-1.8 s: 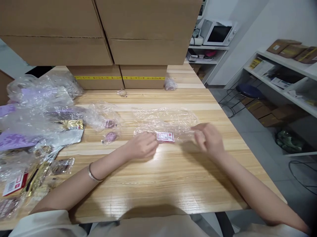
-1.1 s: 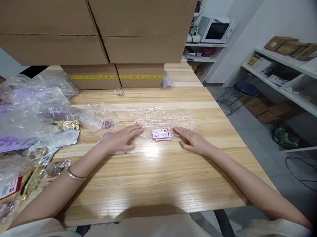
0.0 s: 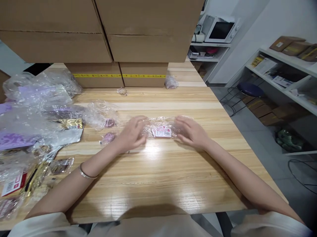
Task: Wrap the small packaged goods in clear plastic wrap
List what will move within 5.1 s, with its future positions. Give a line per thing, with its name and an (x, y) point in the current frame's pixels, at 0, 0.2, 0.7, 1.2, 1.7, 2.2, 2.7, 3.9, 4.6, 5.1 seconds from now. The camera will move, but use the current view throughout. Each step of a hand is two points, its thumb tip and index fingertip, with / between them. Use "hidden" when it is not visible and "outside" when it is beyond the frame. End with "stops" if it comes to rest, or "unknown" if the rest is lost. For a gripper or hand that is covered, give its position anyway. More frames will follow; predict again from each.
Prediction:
clear plastic wrap sheet: (162, 125) (164, 126) (161, 124) (162, 123) (175, 123) (156, 125) (160, 125) (170, 80) hidden hidden
red and white packets: (162, 132) (163, 132) (160, 124) (157, 123) (162, 123) (154, 125) (158, 124) (168, 79) hidden hidden
clear plastic wrap sheet: (100, 115) (100, 115) (100, 115) (100, 115) (100, 115) (100, 115) (100, 115) (99, 113) (137, 109) (166, 112)
left hand: (146, 133)/(148, 122) (147, 138)/(152, 129) (141, 119)/(140, 118) (149, 136)/(144, 130) (170, 137)/(167, 122) (163, 135)/(162, 130) (159, 137)/(160, 120) (123, 110)/(112, 104) (140, 102)/(147, 101) (135, 109)/(137, 108)
right hand: (176, 134)/(173, 121) (176, 138)/(169, 129) (178, 119)/(182, 123) (160, 138)/(159, 123) (182, 139)/(186, 132) (164, 127)/(156, 122) (165, 137)/(159, 121) (162, 94)/(167, 85) (157, 123)/(161, 98) (172, 105)/(172, 109)

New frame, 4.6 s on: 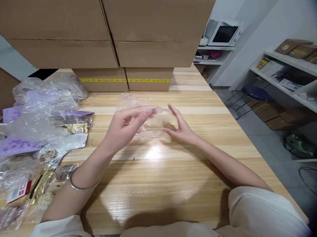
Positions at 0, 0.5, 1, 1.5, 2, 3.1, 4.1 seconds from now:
clear plastic wrap sheet: (146, 117) (173, 118) (173, 121) (174, 128) (159, 128) (159, 144) (160, 145)
dark purple snack packet: (115, 128) (115, 128) hidden hidden hidden hidden (158, 142)
pink snack packet: (114, 143) (114, 143) (114, 143) (114, 143) (114, 143) (114, 143) (156, 143)
left hand: (150, 111)/(156, 109) (142, 115)/(144, 113) (147, 138)/(146, 136) (165, 130)/(162, 126) (134, 119)/(130, 118) (151, 161)/(150, 161) (161, 146)/(154, 141)
right hand: (164, 129)/(168, 104) (178, 110)/(178, 114) (187, 116)/(188, 114) (167, 153)/(166, 129) (170, 152)/(170, 130) (147, 120)/(146, 110) (160, 111)/(157, 106)

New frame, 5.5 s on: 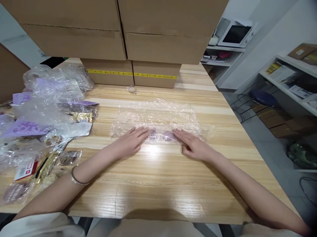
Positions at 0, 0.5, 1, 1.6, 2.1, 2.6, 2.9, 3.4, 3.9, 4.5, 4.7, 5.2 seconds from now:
clear plastic wrap sheet: (161, 123) (158, 133) (159, 131) (159, 133) (158, 129) (173, 131) (159, 126) (157, 133) (189, 84) (180, 87) stops
dark purple snack packet: (168, 136) (168, 139) (168, 139) (168, 139) (163, 130) hidden hidden hidden hidden hidden hidden hidden
pink snack packet: (154, 134) (154, 139) (154, 139) (154, 139) (151, 127) hidden hidden hidden hidden hidden hidden hidden
lavender patterned sachet: hidden hidden hidden hidden hidden hidden hidden hidden hidden (110, 106) (146, 111) (146, 111)
left hand: (139, 142)/(150, 133) (124, 129)/(121, 130) (127, 139)/(133, 140) (132, 134)/(132, 134) (140, 132)/(135, 116) (163, 149)/(166, 134) (162, 148)/(162, 137) (159, 142)/(161, 127) (99, 96)/(98, 93) (119, 115)/(124, 114) (125, 104)/(124, 99) (81, 106)/(70, 102)
right hand: (184, 146)/(173, 132) (190, 130)/(192, 130) (197, 138)/(189, 135) (196, 127)/(195, 116) (163, 148)/(159, 133) (178, 156)/(180, 143) (167, 129)/(160, 122) (160, 144)/(155, 129) (192, 82)/(189, 83) (169, 110)/(172, 101) (168, 114)/(171, 105) (166, 115)/(169, 107)

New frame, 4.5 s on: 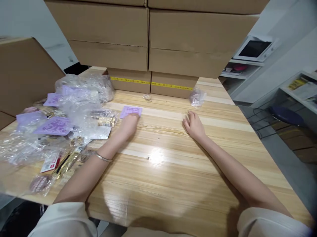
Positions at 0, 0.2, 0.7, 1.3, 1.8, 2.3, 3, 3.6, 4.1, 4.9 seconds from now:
clear plastic wrap sheet: hidden hidden hidden hidden hidden (135, 115) (158, 119) (208, 150) (208, 163) (186, 150)
lavender patterned sachet: (131, 112) (165, 120) stops
left hand: (136, 120)/(140, 120) (145, 111)/(144, 105) (103, 108)/(94, 104) (123, 92)/(112, 87) (116, 98)/(109, 95) (130, 104)/(128, 99) (155, 100)/(152, 106) (180, 114)/(181, 117) (196, 158)/(193, 157) (148, 126)/(149, 126)
right hand: (185, 120)/(188, 111) (183, 123)/(186, 115) (181, 125)/(184, 116) (182, 127)/(184, 118) (171, 135)/(170, 122) (135, 142)/(130, 133) (167, 141)/(162, 136) (214, 135)/(216, 138) (203, 145)/(198, 151) (240, 150)/(240, 144)

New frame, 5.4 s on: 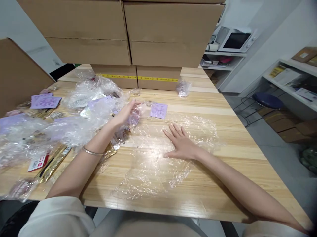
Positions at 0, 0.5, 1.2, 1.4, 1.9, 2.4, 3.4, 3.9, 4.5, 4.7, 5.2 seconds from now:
clear plastic wrap sheet: (166, 151) (156, 138) (156, 138) (156, 138) (156, 138) (156, 138) (160, 148) (165, 150) (173, 135) (172, 128) (174, 128)
lavender patterned sachet: (158, 111) (158, 111) (188, 80) (187, 107) (184, 137) (194, 125) (168, 137) (174, 137) (174, 137) (182, 137) (181, 134)
lavender patterned sachet: (132, 118) (132, 117) (120, 107) (116, 103) (102, 90) (165, 136) (161, 142) (165, 139) (165, 139) (178, 141) (180, 144)
left hand: (137, 102)/(143, 105) (130, 127)/(132, 114) unknown
right hand: (164, 158)/(162, 130) (167, 104)/(166, 101) (192, 83)/(191, 85) (194, 100)/(193, 101) (181, 124)/(184, 129) (196, 112)/(196, 118) (170, 162)/(166, 163) (201, 165)/(190, 152) (202, 121)/(202, 135) (201, 123)/(201, 131) (206, 131)/(212, 116)

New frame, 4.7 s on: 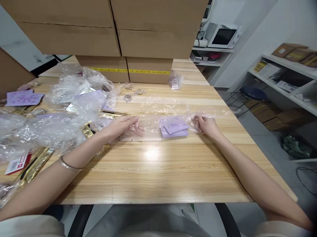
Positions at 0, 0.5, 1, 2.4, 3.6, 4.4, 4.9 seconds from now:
clear plastic wrap sheet: (166, 120) (168, 120) (167, 118) (169, 124) (171, 126) (174, 89) (175, 74)
lavender patterned sachet: (175, 125) (175, 126) (176, 123) (169, 125) (171, 127) (174, 88) (175, 73)
lavender patterned sachet: (172, 132) (174, 134) (175, 130) (167, 132) (171, 134) (174, 90) (174, 75)
left hand: (140, 118)/(138, 129) (141, 127)/(143, 113) (140, 127)/(141, 130) (150, 135)/(150, 118) (171, 124)/(172, 120) (145, 123)/(149, 117) (141, 120)/(143, 113)
right hand: (193, 113)/(194, 121) (199, 121)/(203, 105) (196, 128)/(190, 125) (172, 137)/(169, 123) (171, 140)/(169, 124) unknown

